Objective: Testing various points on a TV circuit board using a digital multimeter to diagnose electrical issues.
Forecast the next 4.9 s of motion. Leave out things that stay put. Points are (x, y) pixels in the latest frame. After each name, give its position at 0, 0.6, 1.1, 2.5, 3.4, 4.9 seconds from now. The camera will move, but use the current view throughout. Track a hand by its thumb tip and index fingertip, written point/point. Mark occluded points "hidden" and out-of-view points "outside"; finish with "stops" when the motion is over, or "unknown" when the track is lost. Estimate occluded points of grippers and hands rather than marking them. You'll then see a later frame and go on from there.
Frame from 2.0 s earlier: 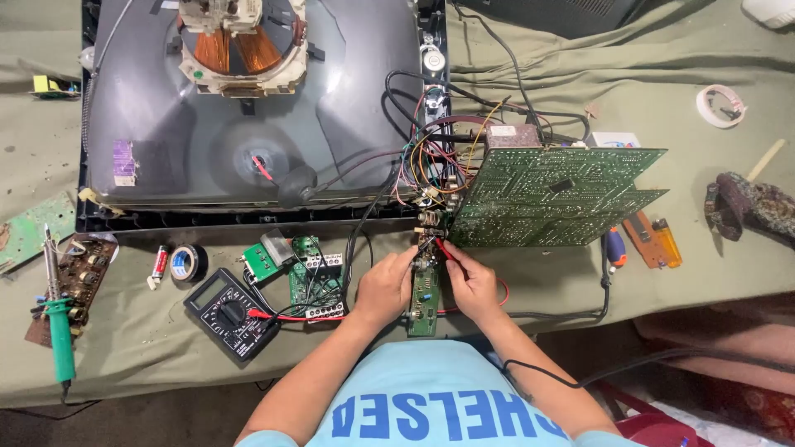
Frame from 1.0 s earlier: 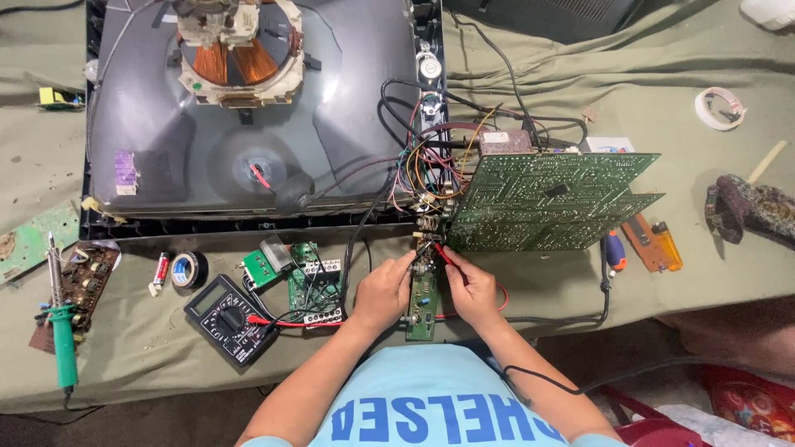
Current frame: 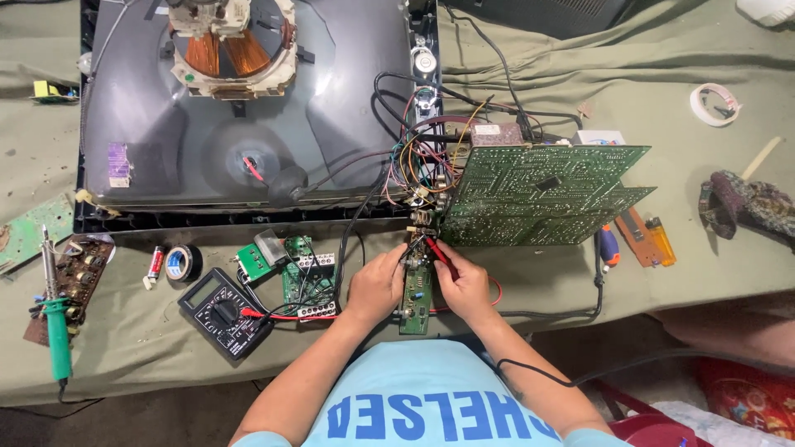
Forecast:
red multimeter probe: (441, 256) (429, 254) (427, 246) (436, 250) (440, 250) (405, 262)
black multimeter probe: (409, 251) (401, 254) (397, 248) (398, 255) (402, 252) (383, 297)
left hand: (398, 266)/(405, 246) (396, 267)/(403, 246) (393, 264)/(397, 240) (389, 264)/(398, 252) (394, 263)/(402, 252) (396, 288)/(402, 285)
right hand: (440, 265)/(437, 247) (430, 260)/(426, 244) (426, 254)/(425, 238) (440, 255)/(432, 243) (444, 261)/(441, 241) (422, 279)/(405, 275)

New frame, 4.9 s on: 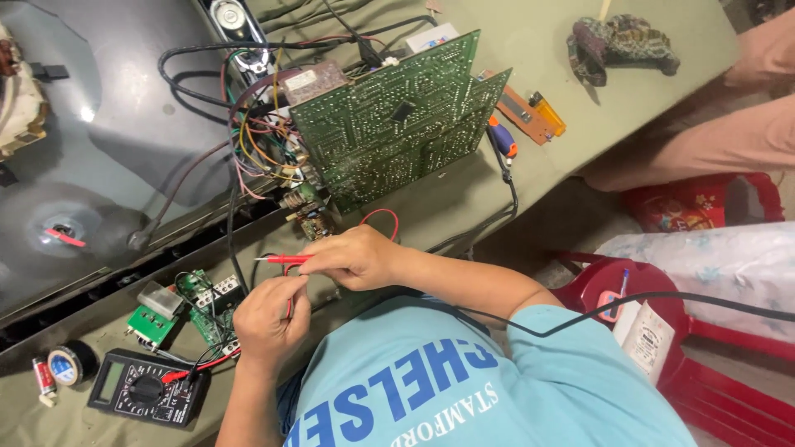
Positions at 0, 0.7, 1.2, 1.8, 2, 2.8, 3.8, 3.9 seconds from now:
red multimeter probe: (292, 260) (306, 224) (306, 254) (358, 220) (353, 240) (344, 228) (350, 224) (351, 225)
black multimeter probe: (292, 302) (294, 261) (283, 293) (273, 260) (266, 257) (272, 261) (282, 259) (282, 260)
left hand: (302, 285)/(306, 280) (308, 320)/(285, 310) (299, 276)/(289, 247) (279, 248)/(280, 239) (275, 238)/(276, 229) (282, 241)/(284, 237) (290, 238)/(288, 234) (289, 238)/(288, 233)
right hand: (319, 267)/(297, 273) (334, 235)/(314, 239) (324, 267)/(308, 270) (352, 260)/(352, 222) (354, 253)/(348, 246) (347, 233)/(340, 224) (354, 225)/(348, 219) (355, 224)/(349, 219)

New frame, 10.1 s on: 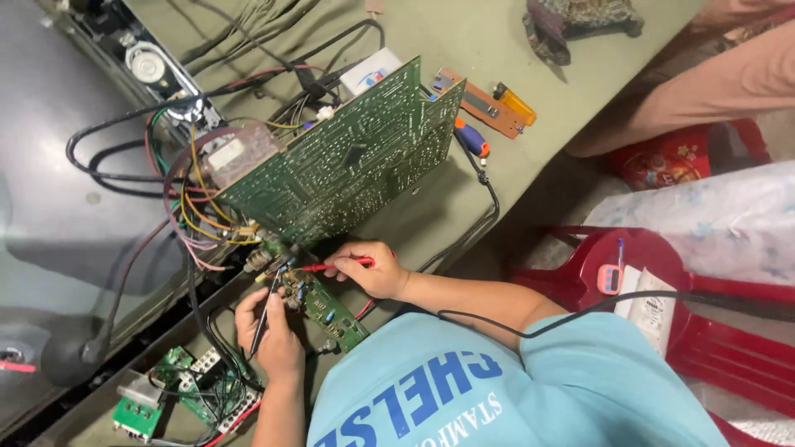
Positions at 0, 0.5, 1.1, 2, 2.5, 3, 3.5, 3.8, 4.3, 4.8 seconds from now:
right hand: (336, 260)/(325, 265) (332, 264)/(324, 264) (339, 260)/(330, 261) (332, 269)/(330, 263) (331, 270)/(330, 265) (335, 269)/(334, 267) (341, 260)/(341, 259) (348, 258)/(348, 248) (325, 275)/(324, 260) (330, 256)/(332, 252)

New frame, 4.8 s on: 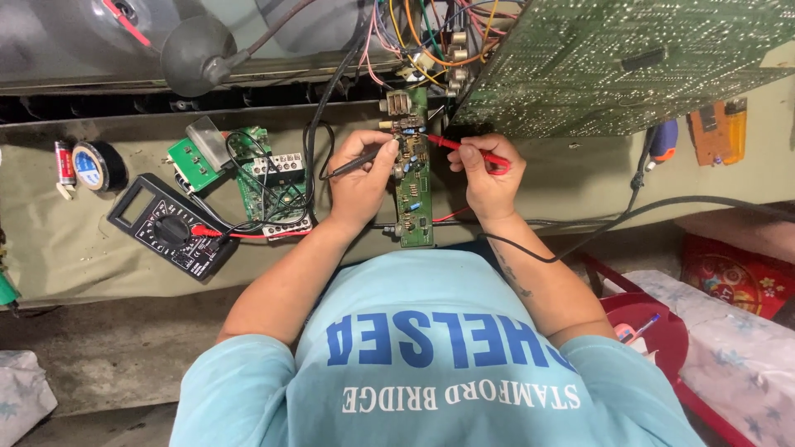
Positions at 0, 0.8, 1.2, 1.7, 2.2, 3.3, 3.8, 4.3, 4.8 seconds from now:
red multimeter probe: (465, 149) (462, 151) (467, 153) (467, 152) (468, 154) (468, 155) (469, 158) (458, 167) (457, 169)
right hand: (463, 145)/(463, 141) (452, 147)/(453, 142) (466, 143)/(458, 144) (466, 142)/(458, 145) (468, 142)/(458, 145) (469, 144)/(458, 146) (471, 147)/(459, 149) (452, 157)/(448, 158) (454, 158)/(447, 161)

